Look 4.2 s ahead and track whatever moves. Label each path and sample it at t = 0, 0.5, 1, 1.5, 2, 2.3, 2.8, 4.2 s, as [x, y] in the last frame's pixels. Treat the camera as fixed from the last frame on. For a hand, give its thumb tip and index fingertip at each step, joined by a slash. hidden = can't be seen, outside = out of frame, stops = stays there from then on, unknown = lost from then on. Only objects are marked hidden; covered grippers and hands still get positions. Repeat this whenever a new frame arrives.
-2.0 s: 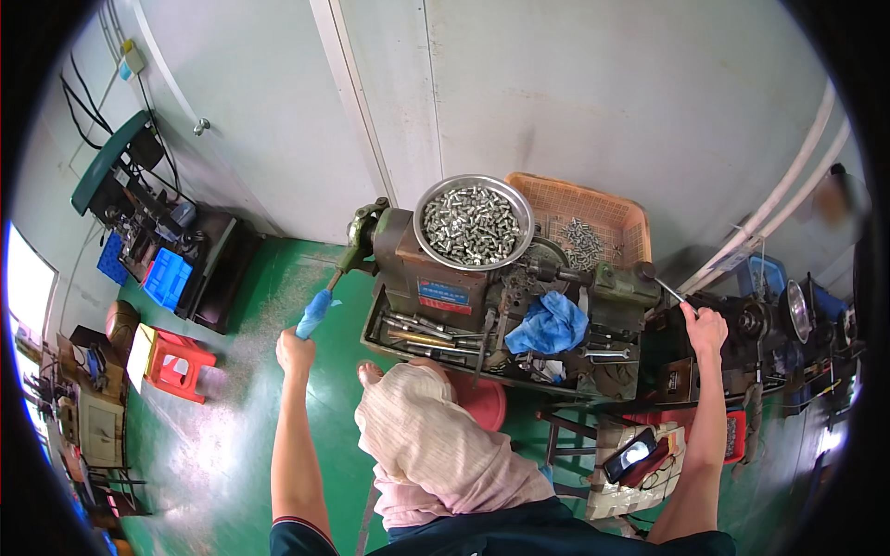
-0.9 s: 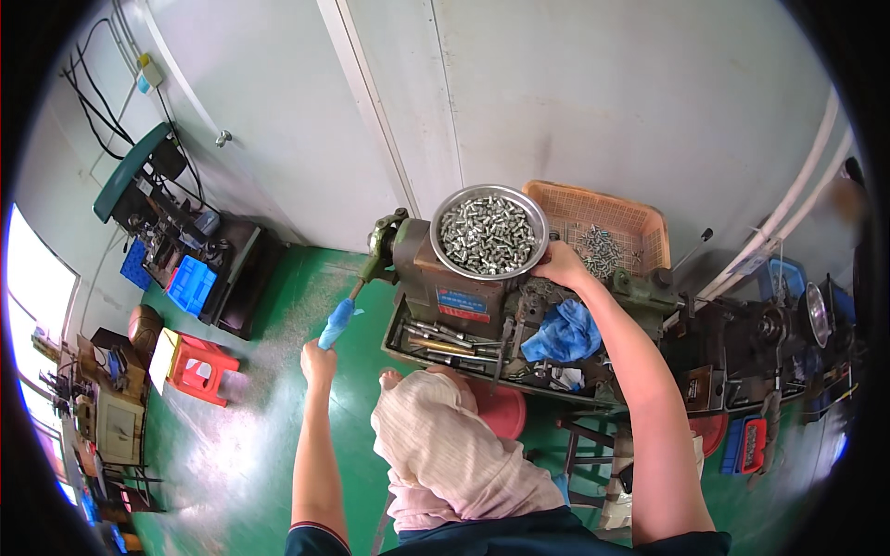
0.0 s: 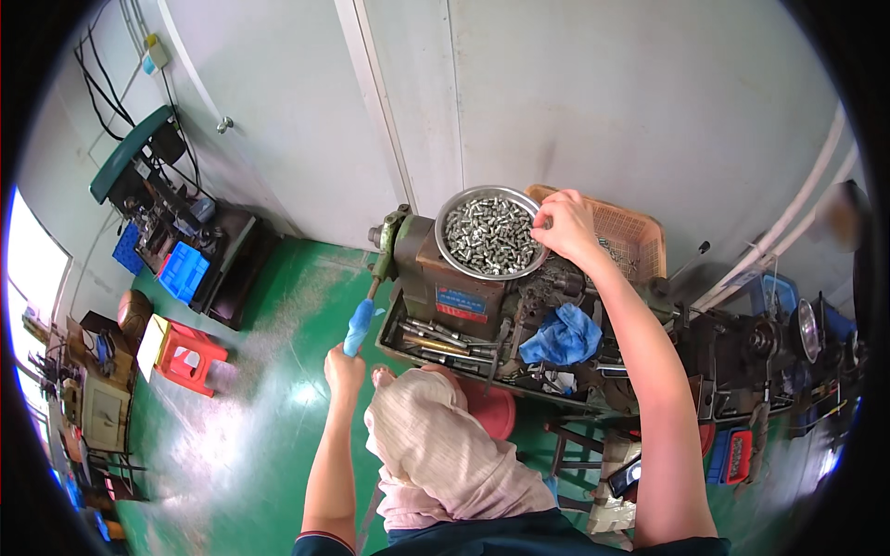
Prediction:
lever with blue-wrapped handle: [364, 310] [365, 311] [365, 310] [365, 310] [365, 311] [366, 310] [339, 302] [340, 303]
metal lever with black grip: [691, 260] [691, 260] [691, 260] [691, 260] [691, 260] [691, 260] [691, 260] [690, 309]
left hand: [357, 349]/[353, 348] [355, 350]/[354, 347] [356, 350]/[354, 348] [355, 350]/[353, 347] [355, 351]/[353, 348] [355, 351]/[354, 348] [321, 337]/[318, 335] [322, 337]/[322, 333]
right hand: [539, 231]/[544, 227] [537, 235]/[538, 221] [552, 210]/[554, 204] [537, 272]/[535, 265] [534, 275]/[533, 269] [533, 276]/[532, 267] [598, 239]/[602, 241] [698, 319]/[714, 336]

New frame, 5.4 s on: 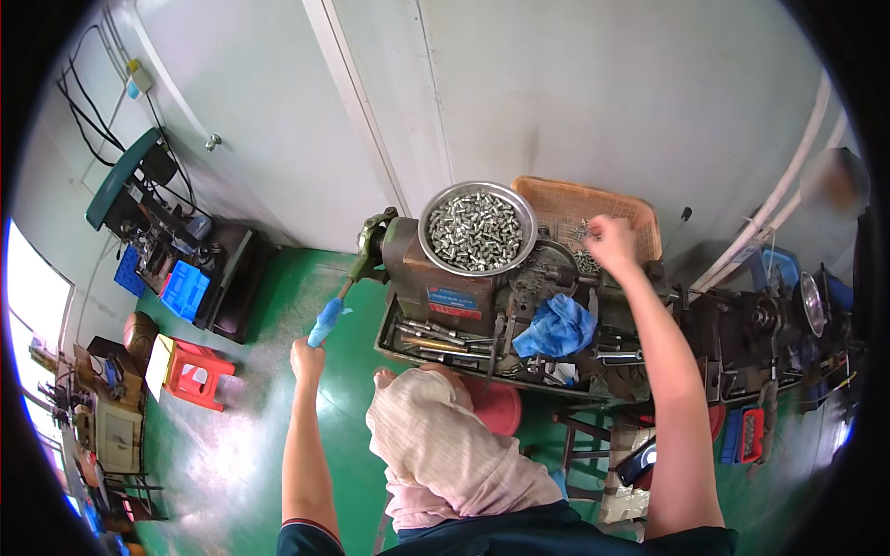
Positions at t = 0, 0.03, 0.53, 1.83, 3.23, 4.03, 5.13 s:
lever with blue-wrapped handle: [332, 309] [331, 309] [353, 316] [343, 312] [358, 314] stops
left hand: [314, 347]/[315, 343] [314, 347]/[315, 344] [347, 359]/[347, 356] [337, 351]/[337, 351] [353, 355]/[351, 348] stops
right hand: [605, 237]/[609, 228] [578, 244]/[580, 235] [520, 269]/[520, 263] [615, 382]/[629, 359] [632, 291]/[639, 281] [523, 231]/[523, 226] [524, 267]/[524, 262]

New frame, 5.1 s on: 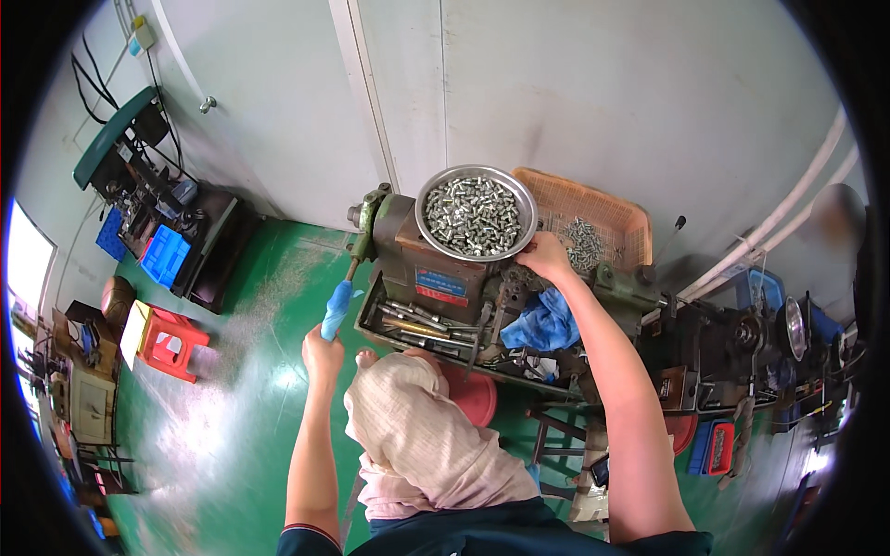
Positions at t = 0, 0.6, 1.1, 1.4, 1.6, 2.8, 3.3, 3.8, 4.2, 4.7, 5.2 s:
lever with blue-wrapped handle: [342, 292] [325, 285] [320, 282] [315, 282] [316, 282] [318, 281] [319, 280] [332, 289] [343, 291] stops
metal lever with black grip: [669, 243] [669, 243] [675, 247] [676, 289] [679, 300] [676, 303] [672, 241] stops
left hand: [334, 332]/[332, 328] [304, 326]/[304, 317] [300, 317]/[297, 315] [298, 320]/[296, 317] unknown
right hand: [519, 258]/[520, 253] [520, 255]/[521, 247] [660, 243]/[670, 244] [686, 294]/[699, 304] [685, 307]/[701, 322] [682, 311]/[696, 327] [626, 240]/[632, 229] [515, 260]/[517, 252] [562, 226]/[563, 224] [518, 228]/[513, 225] [548, 230]/[548, 223]

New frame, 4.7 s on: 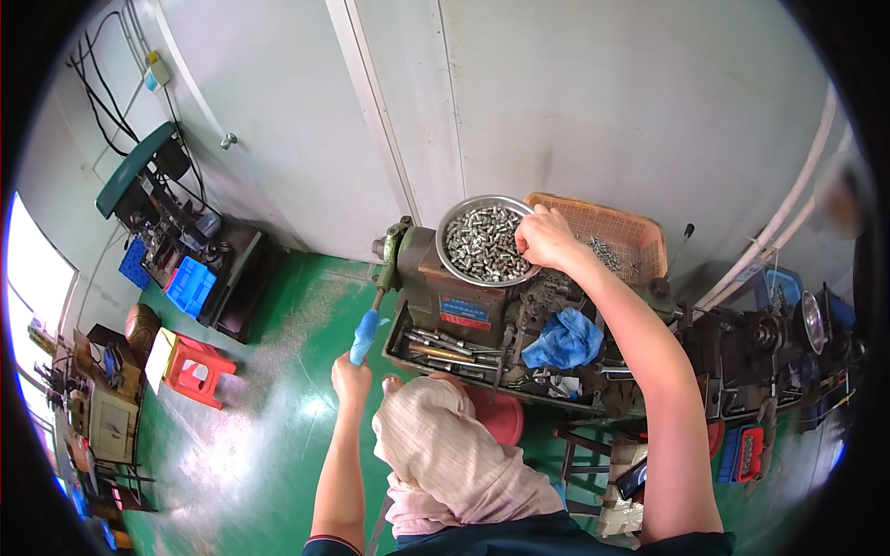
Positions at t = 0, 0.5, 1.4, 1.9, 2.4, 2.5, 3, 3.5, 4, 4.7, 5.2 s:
lever with blue-wrapped handle: [370, 320] [368, 321] [350, 315] [346, 311] [344, 312] [345, 312] [345, 312] [344, 313] [345, 311] [369, 320] [368, 321]
metal lever with black grip: [679, 250] [679, 250] [679, 250] [680, 255] [689, 306] [690, 307] [689, 309] [687, 309] [687, 259] stops
left hand: [363, 357]/[359, 358] [362, 357]/[358, 356] [331, 355]/[331, 350] [323, 351]/[325, 345] [323, 350]/[324, 346] [323, 350]/[325, 346] [324, 349]/[325, 344] [325, 348]/[325, 343] [324, 348]/[324, 340] [363, 358]/[361, 357] [361, 357]/[358, 357]
right hand: [532, 253]/[527, 250] [561, 253]/[560, 246] [532, 282]/[532, 273] [669, 252]/[678, 253] [699, 313]/[714, 330] [698, 314]/[714, 330] [697, 315]/[712, 332] [695, 317]/[711, 332] [611, 262]/[614, 249] [539, 281]/[540, 275] [532, 242]/[528, 237]

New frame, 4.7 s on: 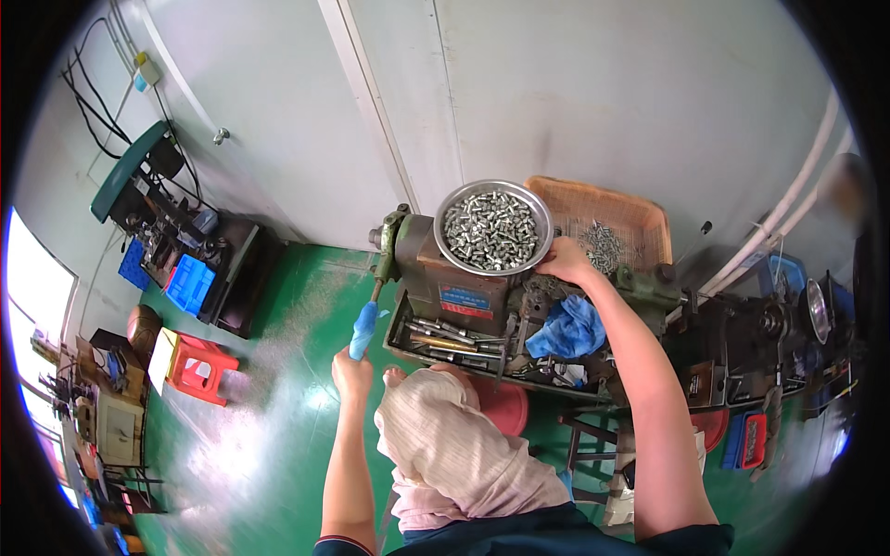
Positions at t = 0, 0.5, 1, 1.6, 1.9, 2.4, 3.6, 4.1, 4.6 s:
lever with blue-wrapped handle: [369, 313] [368, 313] [369, 312] [369, 313] [369, 313] [368, 312] [368, 312] [343, 305] [343, 306]
metal lever with black grip: [694, 246] [694, 246] [694, 246] [694, 246] [694, 246] [694, 246] [694, 246] [694, 246] [695, 289]
left hand: [364, 351]/[362, 351] [362, 351]/[359, 351] [364, 352]/[360, 349] [363, 352]/[360, 350] [363, 352]/[360, 350] [361, 353]/[359, 351] [359, 353]/[357, 350] [322, 345]/[324, 339] [324, 345]/[325, 340]
right hand: [541, 268]/[542, 262] [534, 228]/[529, 223] [534, 234]/[528, 225] [536, 235]/[531, 223] [540, 224]/[540, 210] [539, 264]/[542, 258] [534, 269]/[533, 261] [623, 228]/[627, 226] [707, 296]/[722, 308]

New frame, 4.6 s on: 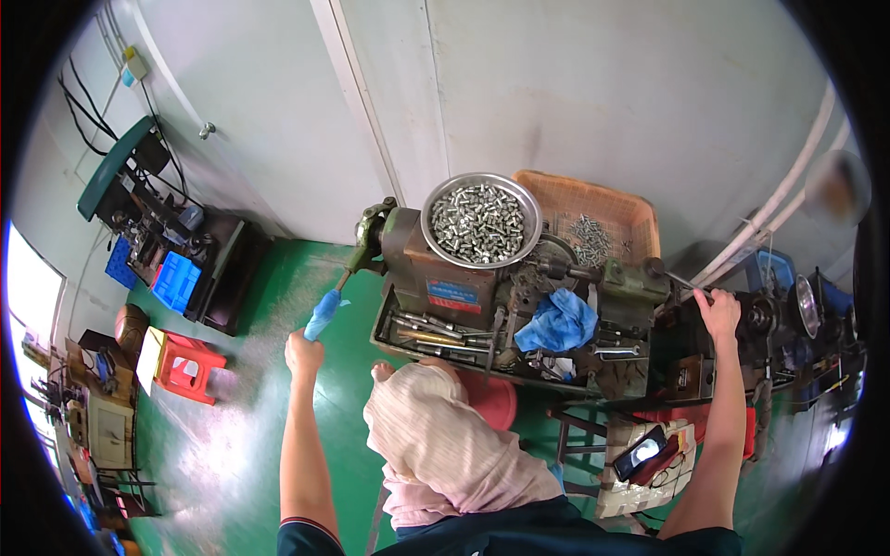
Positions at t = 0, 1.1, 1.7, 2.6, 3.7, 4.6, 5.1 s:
lever with blue-wrapped handle: [331, 300] [332, 300] [331, 298] [357, 307] [354, 307] [357, 307] [333, 300]
metal lever with black grip: [687, 284] [686, 290] [688, 244] stops
left hand: [311, 340]/[312, 335] [316, 336]/[314, 331] [313, 335]/[313, 332] [349, 347]/[346, 349] [350, 346]/[347, 347] [348, 350]/[347, 347] [316, 337]/[313, 335]
right hand: [698, 290]/[713, 302] [695, 299]/[711, 316] [660, 244]/[669, 235] [536, 255]/[537, 249] [553, 204]/[551, 200] [526, 265]/[525, 251] [598, 222]/[596, 221]

